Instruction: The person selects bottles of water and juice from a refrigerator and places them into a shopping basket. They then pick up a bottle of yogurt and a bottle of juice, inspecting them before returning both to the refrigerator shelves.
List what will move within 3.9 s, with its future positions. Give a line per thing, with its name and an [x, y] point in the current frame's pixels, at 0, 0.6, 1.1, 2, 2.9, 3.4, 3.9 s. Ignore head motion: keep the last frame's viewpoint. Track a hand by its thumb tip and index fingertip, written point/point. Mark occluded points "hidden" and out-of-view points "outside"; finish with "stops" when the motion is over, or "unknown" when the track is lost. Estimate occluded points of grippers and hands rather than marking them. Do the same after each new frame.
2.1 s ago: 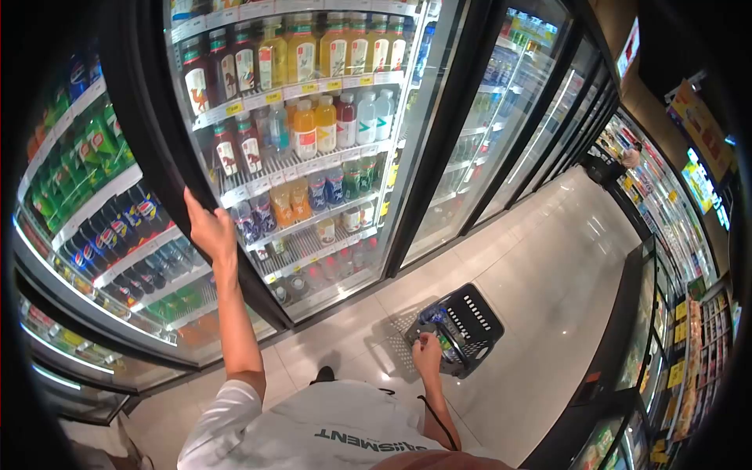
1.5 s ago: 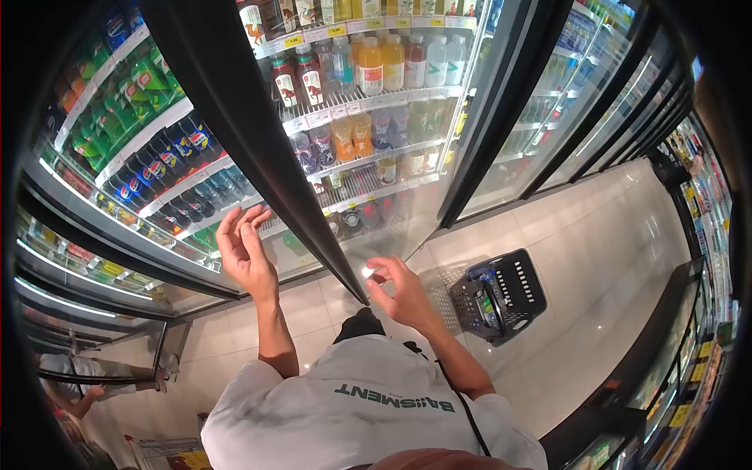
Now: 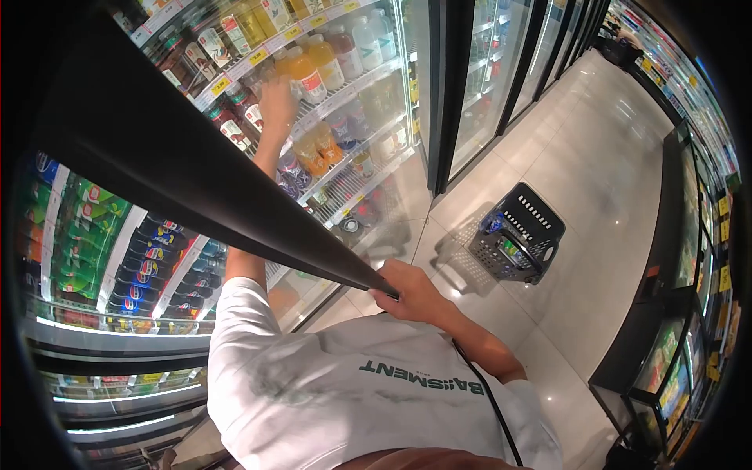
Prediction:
black-framed glass door of the juice fridge: [305, 153] [303, 149] [318, 150] [348, 136] stops
clear bottle with white cap and blue label: [280, 94] [261, 291] [302, 276] [547, 198] [542, 235] [495, 285] [495, 285]
left hand: [292, 90]/[287, 77] [258, 283]/[239, 270] [314, 285]/[301, 265] [439, 212]/[430, 200] [521, 209]/[518, 195] [510, 248]/[513, 244] [531, 229]/[532, 226]
right hand: [377, 293]/[382, 282] [337, 275]/[341, 265] [332, 302]/[324, 269] [533, 204]/[545, 199] [527, 253]/[529, 256] [530, 244]/[529, 246] [542, 243]/[548, 240]

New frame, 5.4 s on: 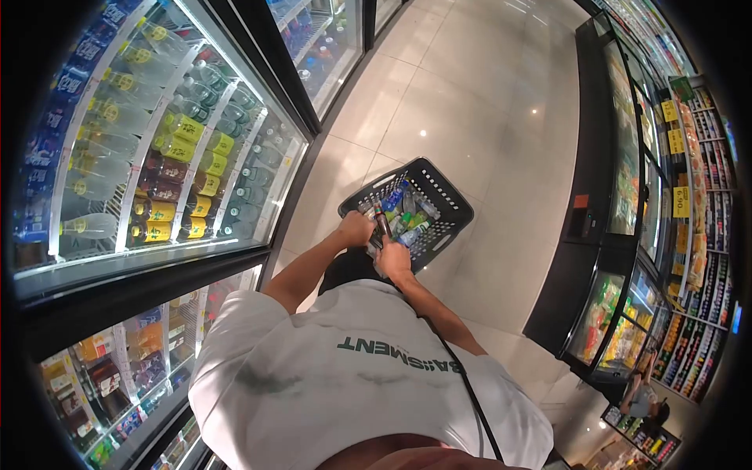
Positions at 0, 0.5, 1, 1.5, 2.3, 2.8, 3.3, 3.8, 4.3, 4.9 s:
dark plastic shopping basket: [407, 215] [450, 210] [470, 201] [468, 173] hidden hidden [485, 50] [486, 44] [483, 37] [490, 15]
left hand: [368, 234]/[367, 229] [398, 185]/[416, 167] [290, 205]/[290, 209] [332, 133]/[327, 134] [384, 33]/[383, 36] outside outside outside outside outside
right hand: [379, 248]/[385, 242] [407, 204]/[415, 205] [455, 140]/[455, 148] [492, 130]/[487, 134] [500, 79]/[495, 82] [509, 44]/[506, 46] [492, 37]/[487, 36] [486, 33]/[479, 31] [485, 3]/[478, 4] outside

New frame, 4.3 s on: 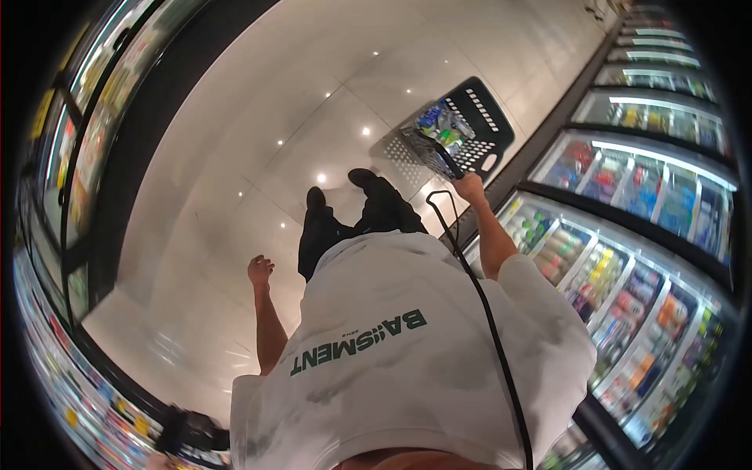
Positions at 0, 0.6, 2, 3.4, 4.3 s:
dark plastic shopping basket: [456, 129] [387, 204] [330, 281] stops
left hand: [263, 259]/[264, 255] [301, 222]/[315, 209] [282, 275]/[291, 274] [289, 284]/[298, 278] [291, 290]/[300, 277]
right hand: [453, 179]/[461, 182] [346, 250]/[354, 250] [287, 307]/[296, 300] [275, 338]/[273, 339] [264, 348]/[262, 351]

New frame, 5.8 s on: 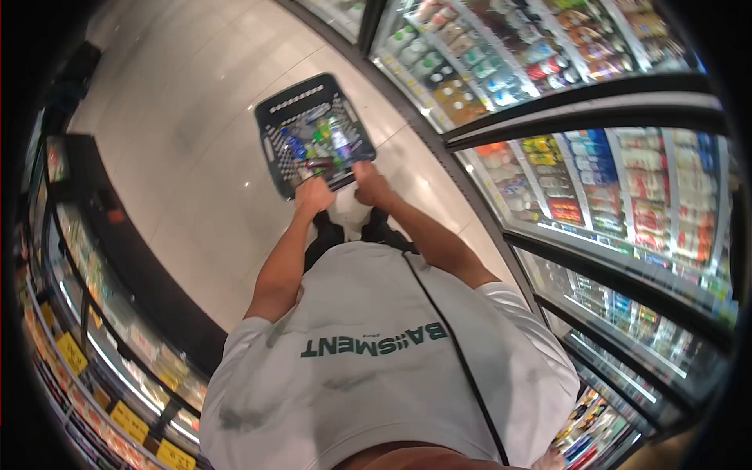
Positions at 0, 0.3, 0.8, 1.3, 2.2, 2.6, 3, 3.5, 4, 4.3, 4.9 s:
dark plastic shopping basket: [315, 135] [321, 142] [321, 144] [309, 144] [316, 150] [317, 149] [316, 144] [312, 150] [313, 147] [319, 148] [310, 140]
blue drink bottle with blue cap: [295, 145] [295, 145] [295, 145] [295, 145] [295, 145] [296, 149] [315, 148] [312, 164] stops
yogurt bottle with blue cap: hidden hidden hidden hidden hidden hidden [274, 134] [288, 151] [290, 141] [271, 115] [312, 59]
left hand: [326, 193]/[320, 192] [335, 209]/[327, 202] [335, 210]/[326, 206] [344, 214]/[336, 208] [271, 152]/[268, 156] [271, 154]/[269, 156] [270, 152]/[268, 154] [271, 155]/[269, 156] [269, 152]/[267, 153] [273, 154]/[268, 158] [350, 126]/[332, 76]
right hand: [360, 186]/[356, 170] [368, 205]/[364, 186] [365, 195]/[362, 188] [371, 194]/[363, 185] [302, 155]/[309, 147] [299, 161]/[309, 150] [320, 146]/[325, 140] [295, 165]/[294, 158] [301, 167]/[302, 160] [300, 132]/[302, 122] [360, 123]/[361, 100]

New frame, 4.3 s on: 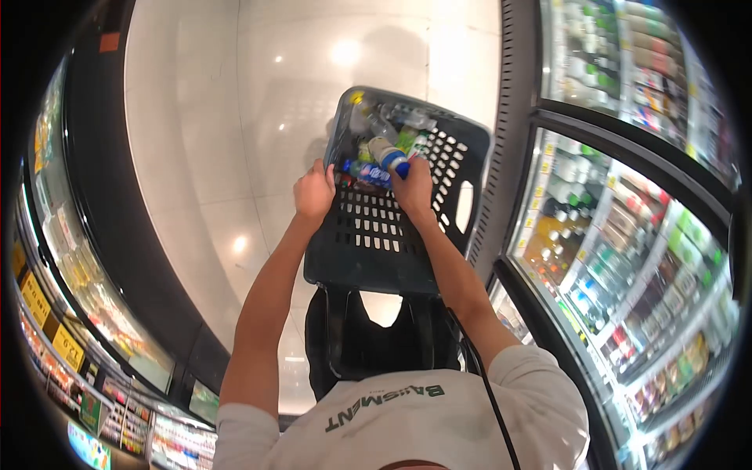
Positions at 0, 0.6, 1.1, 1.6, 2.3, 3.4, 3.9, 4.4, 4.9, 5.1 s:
yogurt bottle with blue cap: [389, 156] outside outside outside outside outside outside hidden hidden hidden
black-framed glass door of the yogurt fridge: [557, 442] [557, 442] [557, 442] [568, 435] [545, 469] outside outside [547, 466] [548, 449] [548, 449]
left hand: [332, 170]/[321, 166] [480, 464]/outside [402, 468]/[405, 456] outside outside [603, 469]/[620, 469] outside [493, 445]/[494, 430] [323, 346]/[288, 336] [344, 332]/[317, 319]
right hand: [394, 170]/[409, 160] outside outside [590, 455]/[586, 453] outside outside outside outside [570, 445]/[572, 442] [563, 422]/[565, 418]

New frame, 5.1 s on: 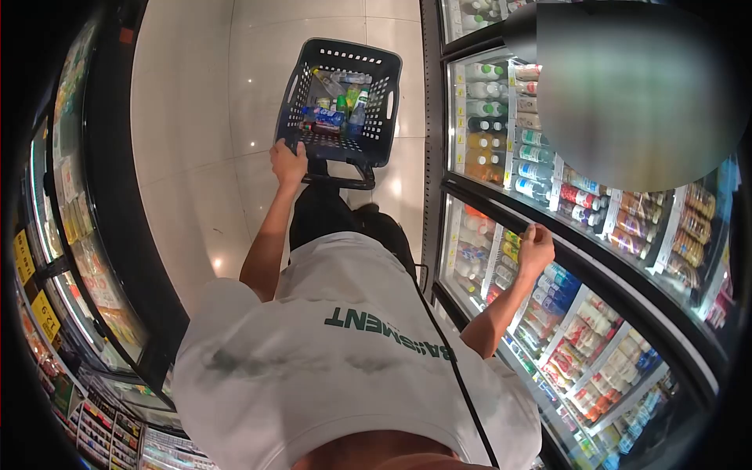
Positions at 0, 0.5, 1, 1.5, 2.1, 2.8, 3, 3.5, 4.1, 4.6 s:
black-framed glass door of the yogurt fridge: [558, 329] [558, 329] [558, 329] [558, 329] [558, 329] [558, 329] [558, 329] [558, 329] [576, 347] [579, 345]
white bottle with green cap: hidden hidden [362, 103] [358, 102] [433, 116] [434, 250] [452, 269] [481, 279] [536, 241] [572, 261]
left hand: [299, 144]/[280, 139] [297, 142]/[286, 138] [293, 148]/[280, 152] [294, 148]/[284, 140] [412, 137]/[418, 90] [440, 264]/[444, 243] [454, 281]/[460, 264] [479, 289]/[488, 273] [534, 255]/[546, 233] [574, 271]/[586, 250]
right hand: [533, 226]/[535, 227] [374, 98]/[375, 98] [357, 101]/[361, 101] [356, 104]/[361, 98] [425, 127]/[452, 118] outside outside [532, 461]/[534, 458] [607, 291]/[604, 299] [587, 308]/[583, 314]

